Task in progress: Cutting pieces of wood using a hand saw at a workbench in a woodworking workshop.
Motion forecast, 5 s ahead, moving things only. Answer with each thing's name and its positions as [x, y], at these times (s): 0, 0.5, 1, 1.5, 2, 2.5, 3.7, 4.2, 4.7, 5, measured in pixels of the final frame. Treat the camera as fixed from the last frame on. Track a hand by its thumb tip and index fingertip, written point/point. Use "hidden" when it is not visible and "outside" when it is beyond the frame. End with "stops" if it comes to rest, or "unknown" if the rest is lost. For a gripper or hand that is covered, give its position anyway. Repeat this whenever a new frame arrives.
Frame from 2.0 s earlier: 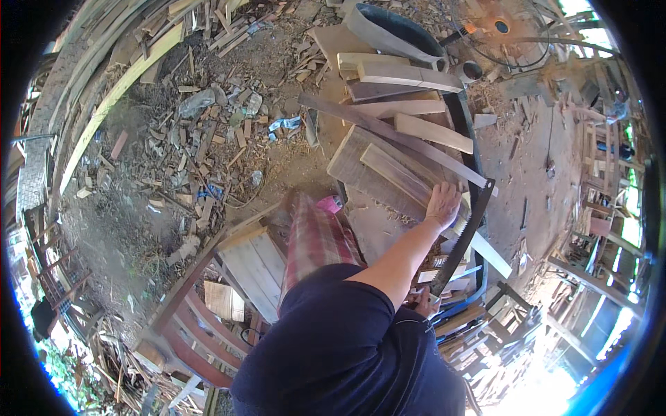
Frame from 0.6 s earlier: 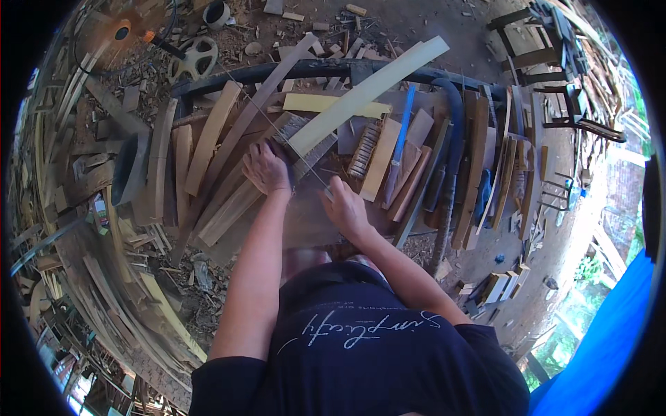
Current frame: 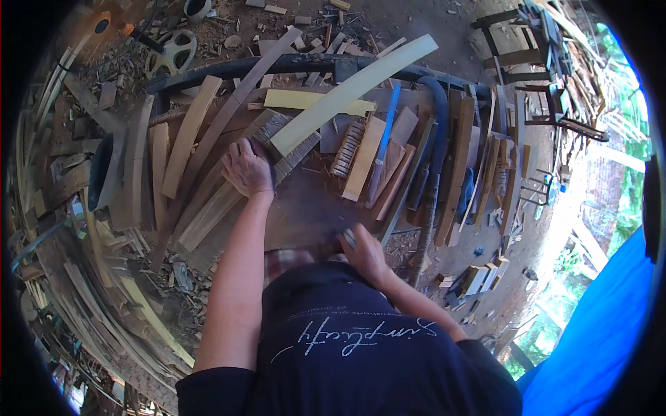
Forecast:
hand saw: [310, 198] [312, 199] [317, 196] [316, 193] [309, 185] [299, 172] [289, 162] [292, 166] [302, 178] [270, 143]
right hand: [339, 239]/[350, 232] [342, 236]/[354, 230] [353, 241]/[365, 232] [352, 236]/[362, 230] [344, 228]/[355, 220] [335, 220]/[347, 211] [322, 213]/[336, 204] [331, 221]/[343, 213] [345, 235]/[356, 228] [308, 189]/[321, 183]

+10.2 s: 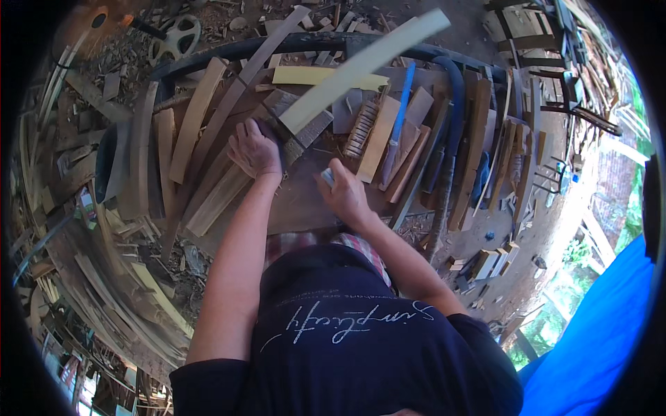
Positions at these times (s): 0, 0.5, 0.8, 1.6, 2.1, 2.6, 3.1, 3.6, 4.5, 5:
hand saw: [286, 130] [284, 133] [289, 131] [301, 148] [298, 142] [290, 130] [287, 126] [284, 130] [309, 145] [302, 156]
left hand: [257, 128]/[253, 129] [252, 127]/[250, 128] [259, 124]/[256, 124] [262, 127]/[259, 128] [262, 125]/[257, 125] [263, 125]/[259, 126] [260, 123]/[256, 124] [257, 123]/[253, 125] [261, 115]/[254, 123] [259, 118]/[251, 123]
right hand: [320, 179]/[333, 175] [317, 184]/[329, 178] [318, 178]/[331, 173] [339, 220]/[349, 213] [332, 209]/[344, 205] [321, 187]/[334, 181] [314, 174]/[326, 170] [312, 174]/[325, 171] [342, 211]/[359, 211] [338, 219]/[352, 216]

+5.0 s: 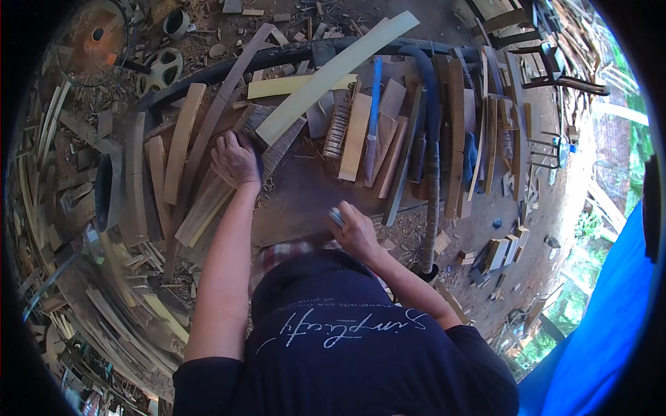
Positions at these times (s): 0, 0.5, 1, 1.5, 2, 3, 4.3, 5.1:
hand saw: [283, 163] [278, 158] [279, 156] [266, 140] [277, 145] [442, 141] [423, 122] [428, 83]
long pale yellow plank: [310, 93] [308, 96] [310, 99] [312, 98] [337, 128] [337, 129] [367, 98] [382, 121]
brown wood strip: [210, 203] [211, 204] [209, 202] [208, 201] [206, 194] [210, 202] [304, 146] [326, 187]
left hand: [239, 134]/[233, 140] [237, 139]/[232, 144] [242, 136]/[235, 140] [246, 136]/[236, 141] [256, 144]/[249, 148] [270, 183]/[254, 160] [332, 146]/[288, 105] [347, 202]/[317, 151]
right hand: [327, 221]/[341, 215] [316, 213]/[327, 205] [314, 207]/[324, 200] [302, 190]/[314, 184] [303, 198]/[317, 196] [425, 196]/[427, 202] [412, 183]/[418, 189] [434, 143]/[413, 144]

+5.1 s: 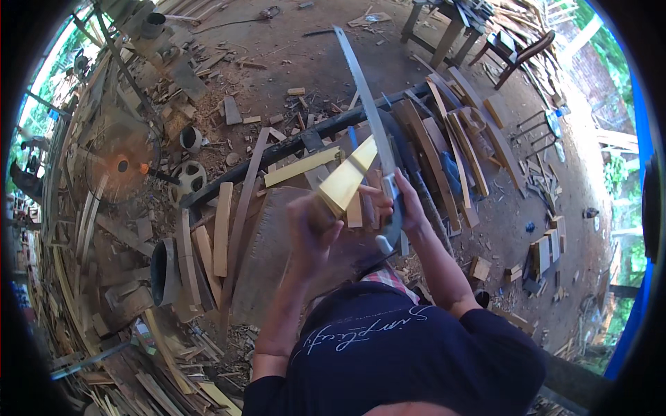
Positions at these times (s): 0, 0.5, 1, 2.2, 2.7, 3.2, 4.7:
hand saw: [375, 130] [340, 119] [365, 151] [309, 196] [315, 197] [305, 212] [291, 224]
long pale yellow plank: [354, 168] [394, 138] [399, 161] stops
brown wood strip: [317, 211] [281, 253] [251, 264] [254, 308] [247, 310] stops
short yellow wood piece: hidden [296, 238] [259, 272] [262, 253] [260, 258] stops
left hand: [338, 222]/[309, 195] [305, 256]/[287, 232] [293, 229]/[278, 213] [294, 280]/[279, 263] [280, 229]/[272, 217] [272, 221]/[268, 216] [277, 211]/[261, 208]
right hand: [398, 169]/[384, 177] [369, 165]/[370, 165] [387, 183]/[390, 180] [354, 242]/[361, 240] [357, 242]/[366, 241] [344, 251]/[353, 247] [340, 264]/[338, 253]

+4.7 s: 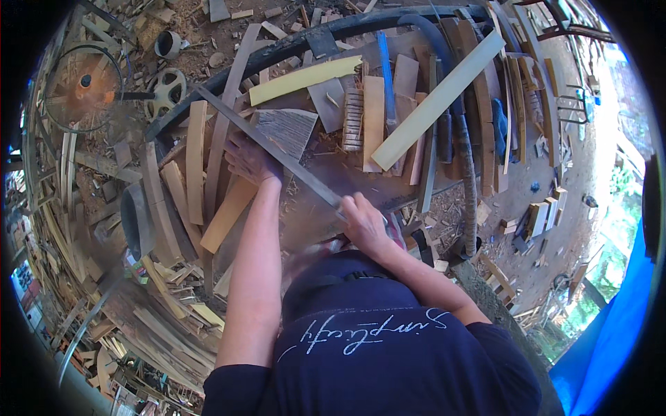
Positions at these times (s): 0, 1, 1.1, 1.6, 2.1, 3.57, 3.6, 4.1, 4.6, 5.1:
hand saw: [283, 159] [270, 137] [286, 139] [286, 158] [283, 152] [271, 145] [267, 144] [266, 143] [316, 139] [308, 144]
left hand: [265, 138]/[243, 135] [249, 131]/[241, 136] [252, 128]/[243, 136] [255, 140]/[245, 147] [268, 146]/[247, 145] [269, 150]/[249, 147] [269, 149]/[248, 147] [266, 147]/[249, 151] [281, 151]/[252, 145] [279, 158]/[266, 153]
right hand: [346, 216]/[345, 204] [308, 177]/[318, 168] [323, 185]/[336, 179] [334, 203]/[344, 197] [352, 201]/[358, 192] [334, 196]/[336, 179] [330, 194]/[333, 177] [326, 187]/[333, 178] [364, 193]/[374, 187] [353, 198]/[365, 193]

